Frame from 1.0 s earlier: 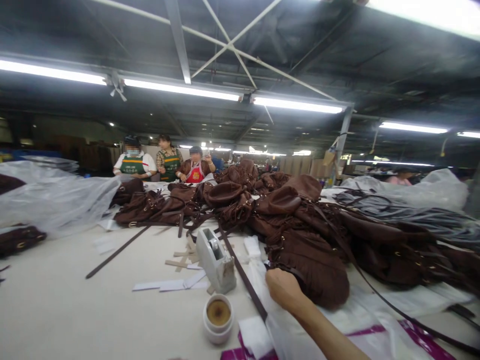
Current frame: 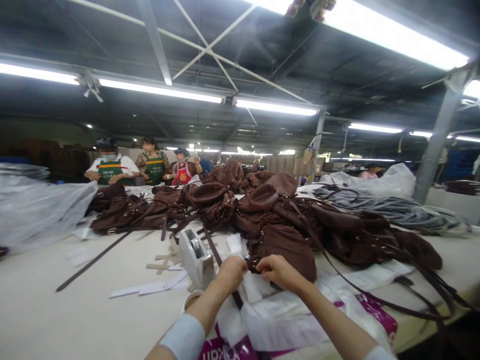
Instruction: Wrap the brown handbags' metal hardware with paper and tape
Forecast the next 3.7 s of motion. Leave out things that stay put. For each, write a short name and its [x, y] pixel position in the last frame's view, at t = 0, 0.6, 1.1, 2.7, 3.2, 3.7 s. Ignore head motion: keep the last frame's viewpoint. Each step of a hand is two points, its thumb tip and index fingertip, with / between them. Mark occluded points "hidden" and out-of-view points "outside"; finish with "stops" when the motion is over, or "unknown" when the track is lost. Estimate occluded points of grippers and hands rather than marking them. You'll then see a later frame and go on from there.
translucent white paper sleeve: [251, 283] [257, 256] [251, 264] [266, 313] outside outside
left hand: [252, 274]/[250, 273] [257, 256]/[250, 261] [229, 268]/[223, 270] [205, 326]/[203, 288] [187, 312]/[198, 284] unknown
right hand: [267, 277]/[255, 274] [263, 257]/[262, 264] [229, 279]/[226, 280] [256, 326]/[255, 322] outside outside

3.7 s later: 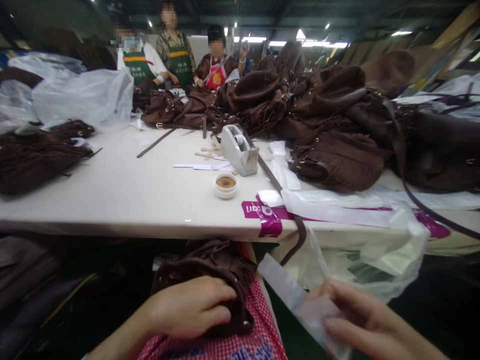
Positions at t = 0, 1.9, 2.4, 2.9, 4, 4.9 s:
translucent white paper sleeve: [300, 300] hidden hidden [347, 338] [359, 262] [341, 183]
brown handbag with buckled strap: [206, 290] [223, 282] [236, 285] [236, 278] hidden hidden
left hand: [226, 310]/[244, 316] [224, 277]/[237, 282] [230, 301]/[244, 284] [232, 272]/[246, 264] [331, 267]/[326, 264] [366, 178]/[346, 188]

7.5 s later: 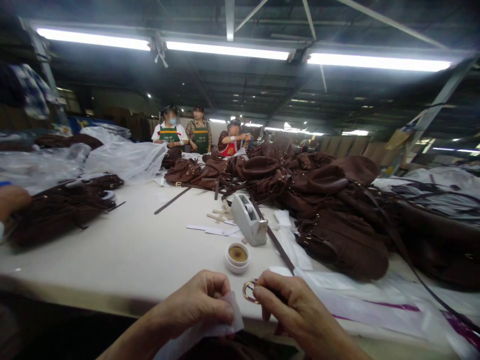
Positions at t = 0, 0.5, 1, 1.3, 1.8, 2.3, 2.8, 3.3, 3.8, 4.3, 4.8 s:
translucent white paper sleeve: [214, 325] [228, 332] [232, 331] [231, 329] [216, 333] [204, 352] [211, 354] [231, 354] [222, 346] [234, 331] [230, 347]
brown handbag with buckled strap: [229, 350] [251, 356] [255, 358] [257, 357] outside outside outside outside outside outside outside
left hand: [229, 322]/[228, 308] [240, 327]/[242, 323] [249, 328]/[248, 322] [248, 325]/[243, 316] [245, 322]/[239, 318] [243, 336]/[238, 330] [240, 338]/[243, 331] [253, 335]/[253, 292] [253, 333]/[241, 255] [242, 345]/[245, 344] [223, 358]/outside
right hand: [249, 288]/[261, 312] [259, 287]/[262, 312] [259, 297]/[271, 324] [257, 310]/[273, 336] [262, 330]/[255, 326] [266, 349]/[253, 350] [260, 356]/[245, 346] outside/[249, 358] [259, 338]/[246, 337] [264, 347]/[249, 324] [266, 349]/outside

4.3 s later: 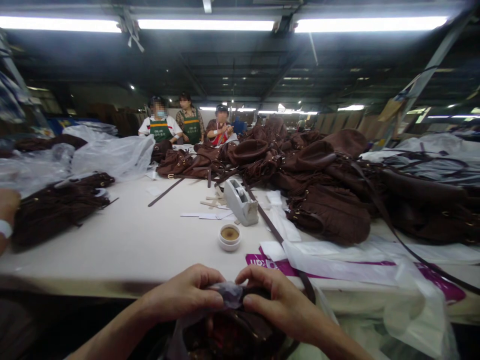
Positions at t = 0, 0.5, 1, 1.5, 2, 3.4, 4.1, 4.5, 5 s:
translucent white paper sleeve: [221, 298] [219, 311] [224, 307] [226, 306] [214, 311] [238, 324] [241, 335] [247, 341] [240, 320]
brown handbag with buckled strap: [233, 336] [227, 343] [224, 355] [223, 356] outside outside outside outside outside
left hand: [227, 307]/[232, 307] [212, 320]/[225, 321] [213, 316]/[230, 307] [229, 309]/[231, 312] [226, 300]/[228, 295] [244, 346]/[251, 329] [232, 344]/[244, 325] [240, 357]/[251, 336] [211, 342]/[218, 312]
right hand: [248, 307]/[236, 291] [249, 308]/[261, 327] [239, 323]/[240, 325] [228, 317]/[230, 324] [234, 324]/[234, 338] outside/[235, 330] outside/[250, 348] [255, 352]/[237, 319] [262, 334]/[251, 339]

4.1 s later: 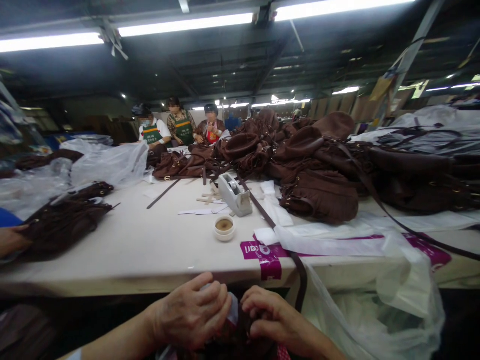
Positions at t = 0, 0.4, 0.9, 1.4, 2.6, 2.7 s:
translucent white paper sleeve: [231, 310] [239, 316] [235, 300] [213, 304] [229, 279] [230, 280]
brown handbag with buckled strap: [236, 345] [239, 348] [221, 348] outside [225, 319] [225, 319]
left hand: [222, 318]/[234, 302] [232, 330]/[243, 312] [210, 323]/[215, 296] [197, 283]/[202, 287] [232, 275]/[233, 275] [231, 277]/[232, 278]
right hand: [253, 333]/[244, 323] [247, 325]/[231, 300] [253, 309]/[245, 316] [232, 326]/[237, 348] [236, 294]/[235, 294] [236, 296]/[232, 293]

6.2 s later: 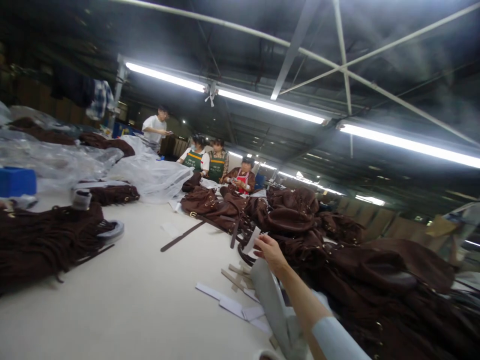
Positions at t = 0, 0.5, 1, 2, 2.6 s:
small beige paper strip: [251, 240] outside outside outside outside
right hand: [251, 236]/[252, 243] outside outside outside unknown

